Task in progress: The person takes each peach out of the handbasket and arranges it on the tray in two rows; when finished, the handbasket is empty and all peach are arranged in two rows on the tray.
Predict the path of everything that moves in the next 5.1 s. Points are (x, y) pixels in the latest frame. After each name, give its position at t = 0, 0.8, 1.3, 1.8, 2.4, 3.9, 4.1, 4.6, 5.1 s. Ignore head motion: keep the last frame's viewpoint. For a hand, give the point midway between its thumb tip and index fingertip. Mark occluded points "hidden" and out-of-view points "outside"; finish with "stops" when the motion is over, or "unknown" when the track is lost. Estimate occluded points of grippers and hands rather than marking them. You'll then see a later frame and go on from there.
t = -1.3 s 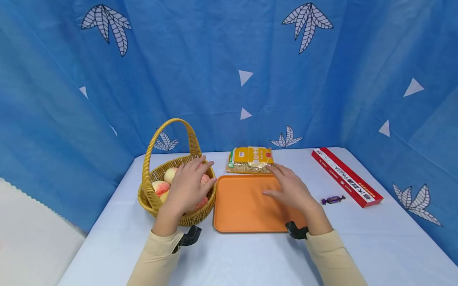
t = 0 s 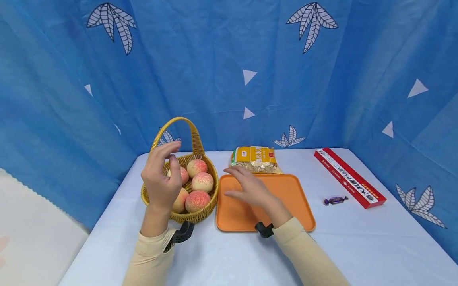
pink-red speckled peach: (198, 202) (198, 202) (198, 202) (197, 202) (196, 201) (204, 186) (209, 185) (222, 175) (233, 174)
left hand: (173, 149) (135, 143) (129, 145) (131, 150) (137, 160) (149, 173) stops
right hand: (223, 183) (198, 195) (191, 200) (189, 203) (189, 199) (203, 185) (210, 182) (222, 173) (233, 172)

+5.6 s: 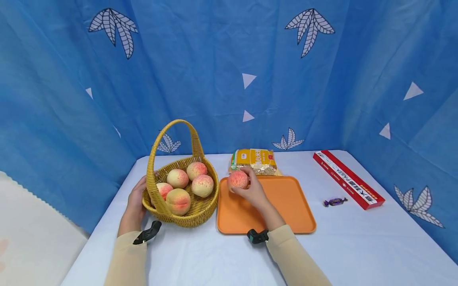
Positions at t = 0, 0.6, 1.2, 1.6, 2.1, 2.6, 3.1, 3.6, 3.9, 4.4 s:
pink-red speckled peach: (238, 181) (230, 186) (237, 184) stops
right hand: (235, 179) (235, 182) (246, 184) (245, 183) (243, 186) (241, 180) (225, 177) (206, 183) (203, 184) (197, 187)

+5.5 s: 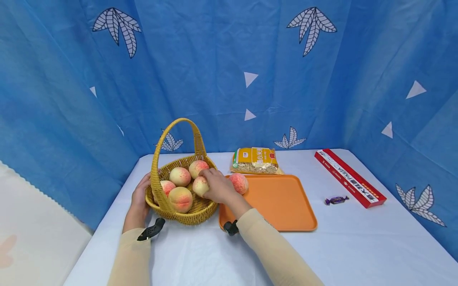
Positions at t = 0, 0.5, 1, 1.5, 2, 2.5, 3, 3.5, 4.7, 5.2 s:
cream peach with pink speckles: (203, 187) (201, 183) (204, 183) (210, 180) (218, 178) (226, 176) (240, 169) (249, 170) (262, 179) (260, 182)
right hand: (199, 186) (198, 182) (202, 182) (209, 180) (218, 177) (225, 175) (238, 167) (246, 168) (258, 177) (256, 180)

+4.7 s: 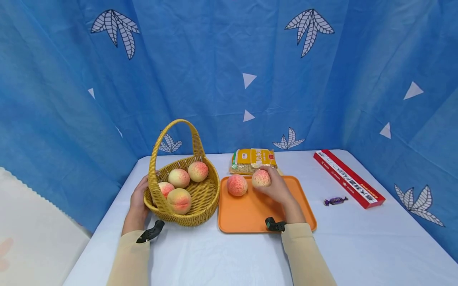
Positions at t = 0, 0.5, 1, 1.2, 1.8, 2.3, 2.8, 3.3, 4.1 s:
right hand: (257, 178) (255, 181) (253, 183) (253, 184) (254, 181) (252, 175) (242, 172) (232, 175) (219, 183)

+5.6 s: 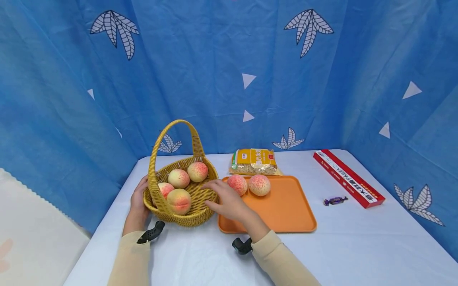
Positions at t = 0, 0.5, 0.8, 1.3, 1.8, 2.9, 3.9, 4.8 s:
yellow peach with red streak: (179, 202) (179, 202) (179, 202) (179, 202) (180, 202) (181, 198) (183, 194) (206, 193)
right hand: (201, 197) (190, 201) (183, 201) (175, 202) (175, 202) (177, 196) (183, 193) (206, 194)

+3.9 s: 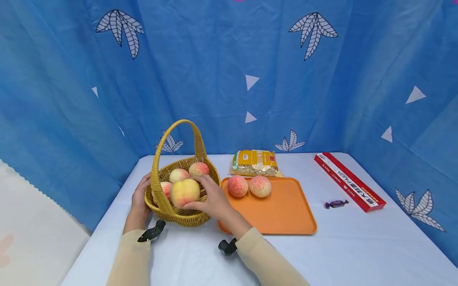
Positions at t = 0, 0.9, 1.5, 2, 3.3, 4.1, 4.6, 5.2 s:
yellow peach with red streak: (185, 194) (207, 193) (222, 185) (233, 178) (259, 174) (275, 173) (279, 176) (286, 180)
right hand: (185, 193) (208, 195) (220, 186) (231, 178) (257, 173) (273, 171) (278, 173) (287, 177)

